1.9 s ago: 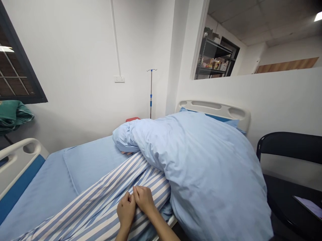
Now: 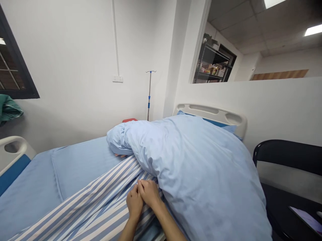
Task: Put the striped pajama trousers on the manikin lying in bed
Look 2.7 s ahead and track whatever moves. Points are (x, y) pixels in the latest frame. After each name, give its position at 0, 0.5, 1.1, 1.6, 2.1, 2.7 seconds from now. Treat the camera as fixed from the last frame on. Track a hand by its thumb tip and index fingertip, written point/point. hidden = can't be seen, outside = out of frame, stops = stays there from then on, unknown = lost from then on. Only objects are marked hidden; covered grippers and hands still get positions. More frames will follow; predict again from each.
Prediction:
left hand: (138, 185)/(141, 188) (143, 179)/(144, 187) (144, 183)/(147, 185) (142, 186)/(147, 191) (89, 228)/outside outside
right hand: (139, 179)/(139, 189) (145, 176)/(144, 186) (143, 175)/(146, 185) (145, 175)/(148, 183) (145, 177)/(147, 185) (87, 230)/(89, 235)

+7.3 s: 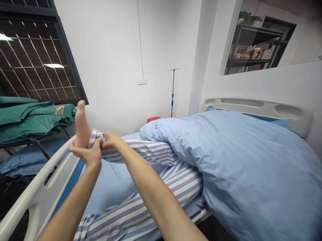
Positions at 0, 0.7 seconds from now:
manikin's right leg in striped pajama trousers: (141, 151) (133, 177)
left hand: (101, 138)/(75, 141) (94, 199)/(77, 208)
right hand: (101, 146)/(101, 140) (93, 210)/(95, 194)

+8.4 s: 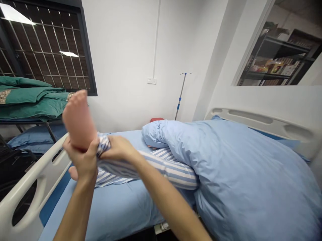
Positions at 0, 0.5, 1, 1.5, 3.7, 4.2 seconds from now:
manikin's left leg in striped pajama trousers: (153, 167) (147, 169) (138, 196) stops
right hand: (98, 158)/(103, 148) (88, 161)/(94, 151) (79, 211)/(80, 192) (82, 218)/(84, 195) (133, 187)/(134, 188) (133, 186)/(134, 188)

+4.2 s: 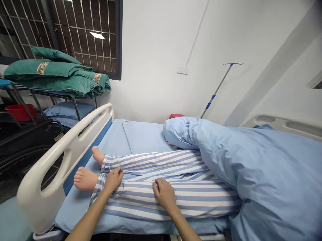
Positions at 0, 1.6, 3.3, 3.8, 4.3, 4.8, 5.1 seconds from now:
manikin's right leg in striped pajama trousers: (151, 162) (153, 161) (152, 161) (153, 159) (165, 145) (177, 135) (177, 133)
right hand: (156, 183)/(156, 185) (99, 163)/(105, 155) (138, 170)/(138, 169) (146, 177)/(145, 176) (153, 154)/(150, 152) (171, 144)/(170, 143) (173, 143)/(171, 141)

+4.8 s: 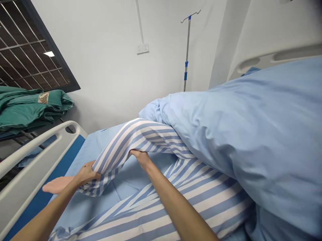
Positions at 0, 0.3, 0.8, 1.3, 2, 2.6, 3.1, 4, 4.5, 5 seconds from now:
manikin's right leg in striped pajama trousers: (136, 134) (139, 130) (136, 132) (124, 155) (137, 128) (137, 130) (125, 150) (132, 134) (138, 129) (130, 144)
left hand: (99, 174)/(100, 169) (118, 173)/(117, 168) (113, 176)/(114, 169) unknown
right hand: (130, 150)/(129, 149) (134, 147)/(131, 145) (132, 150)/(132, 145) (122, 167)/(122, 167) (136, 145)/(134, 140) (133, 148)/(133, 141) (123, 163)/(123, 165) (127, 151)/(127, 146) (129, 150)/(131, 140) (122, 164)/(124, 158)

